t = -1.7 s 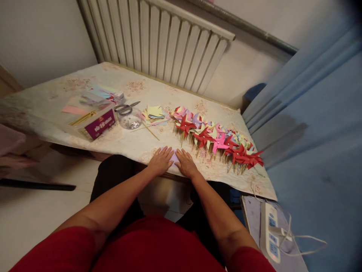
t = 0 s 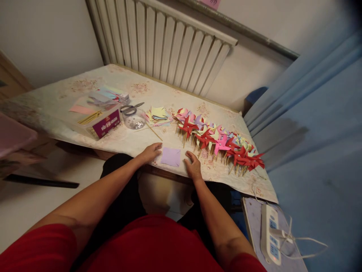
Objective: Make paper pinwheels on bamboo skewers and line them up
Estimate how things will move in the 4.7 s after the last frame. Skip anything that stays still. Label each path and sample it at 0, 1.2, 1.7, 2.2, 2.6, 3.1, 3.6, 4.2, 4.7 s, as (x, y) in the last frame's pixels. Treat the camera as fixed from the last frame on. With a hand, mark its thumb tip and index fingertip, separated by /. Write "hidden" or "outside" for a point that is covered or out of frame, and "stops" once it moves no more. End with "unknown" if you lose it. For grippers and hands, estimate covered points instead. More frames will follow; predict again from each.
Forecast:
light purple pinwheel paper: (171, 157) (171, 127) (157, 120) (155, 118) (156, 118) (156, 122) (162, 125) (156, 122) (155, 123)
left hand: (161, 152)/(162, 144) (171, 135)/(172, 131) (164, 129)/(165, 127) (163, 128)/(164, 126) (164, 128)/(165, 126) (164, 130)/(164, 128) (161, 131)/(166, 124) (162, 134)/(165, 134) (163, 130)/(163, 134)
right hand: (185, 159)/(187, 152) (186, 159)/(184, 154) (184, 158)/(182, 155) (183, 158)/(182, 155) (182, 154)/(181, 153) (169, 134)/(170, 134) (174, 133)/(176, 132) (169, 133)/(173, 132) (169, 134)/(171, 134)

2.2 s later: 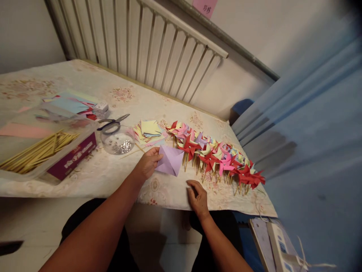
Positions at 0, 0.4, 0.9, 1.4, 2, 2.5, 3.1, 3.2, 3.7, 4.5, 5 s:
left hand: (165, 155)/(165, 150) (168, 156)/(167, 151) (167, 158)/(166, 154) (164, 160)/(167, 149) (165, 165)/(168, 164) (167, 161)/(166, 164) (167, 161)/(164, 164) (168, 163)/(164, 165) (167, 165)/(164, 167) (166, 164)/(164, 165) (169, 163)/(170, 159)
right hand: (190, 189)/(187, 184) (188, 184)/(186, 182) (173, 163)/(172, 161) (178, 159)/(180, 156) (174, 162)/(176, 157) (173, 162)/(174, 160) (172, 163)/(172, 161) (172, 164)/(172, 162) (171, 165)/(170, 164) (169, 163)/(171, 161) (169, 161)/(170, 159)

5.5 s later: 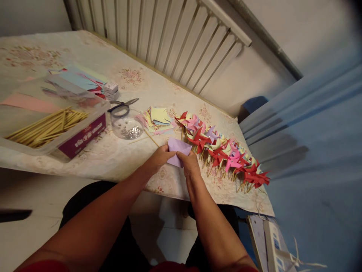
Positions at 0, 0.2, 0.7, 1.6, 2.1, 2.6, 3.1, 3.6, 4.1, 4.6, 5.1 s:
light purple pinwheel paper: (178, 152) (178, 152) (177, 152) (178, 152) (178, 151) (179, 152) (179, 152) (178, 152) (178, 152) (180, 162) (179, 167)
left hand: (179, 153)/(179, 149) (178, 153)/(178, 150) (177, 153)/(178, 149) (178, 155)/(179, 151) (181, 155)/(180, 153) (179, 157)/(180, 155) (178, 158)/(179, 156) (178, 158)/(179, 156) (178, 158)/(179, 155) (178, 165)/(181, 163) (176, 169)/(181, 167)
right hand: (177, 152)/(178, 149) (178, 152)/(178, 150) (184, 158)/(186, 154) (180, 161)/(177, 159) (179, 157)/(180, 160) (179, 158)/(180, 160) (179, 160)/(180, 161) (179, 160)/(179, 161) (178, 159)/(179, 161) (187, 156)/(189, 154) (181, 166)/(181, 167)

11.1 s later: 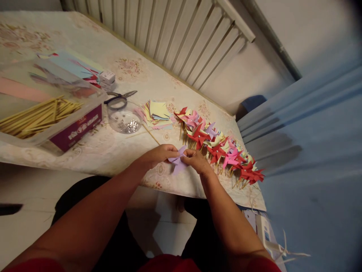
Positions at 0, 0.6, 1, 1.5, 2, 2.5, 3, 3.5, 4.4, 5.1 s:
light purple pinwheel paper: (179, 159) (178, 152) stops
left hand: (180, 155)/(179, 156) (180, 152)/(180, 150) (179, 151)/(179, 150) (179, 150)/(179, 149) (177, 150)/(179, 147) (177, 150)/(179, 147) (178, 152)/(179, 150) stops
right hand: (181, 158)/(183, 160) (181, 151)/(183, 154) (180, 151)/(181, 154) (181, 153)/(181, 151) (182, 155)/(181, 151) (182, 160)/(179, 152) (180, 159)/(178, 159) stops

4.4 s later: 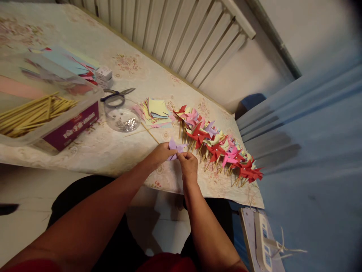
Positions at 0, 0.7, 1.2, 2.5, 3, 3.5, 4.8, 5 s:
light purple pinwheel paper: (176, 150) (176, 149) (176, 149) (160, 146) hidden hidden (166, 136) (167, 136)
left hand: (179, 152)/(178, 151) (178, 152)/(178, 151) (178, 151)/(177, 150) (162, 146)/(163, 143) unknown
right hand: (178, 152)/(178, 157) (180, 154)/(178, 157) (180, 149)/(181, 152) (121, 112)/(119, 116) (119, 119)/(118, 122) (123, 117)/(120, 120) (174, 169)/(170, 171) (174, 170)/(171, 170)

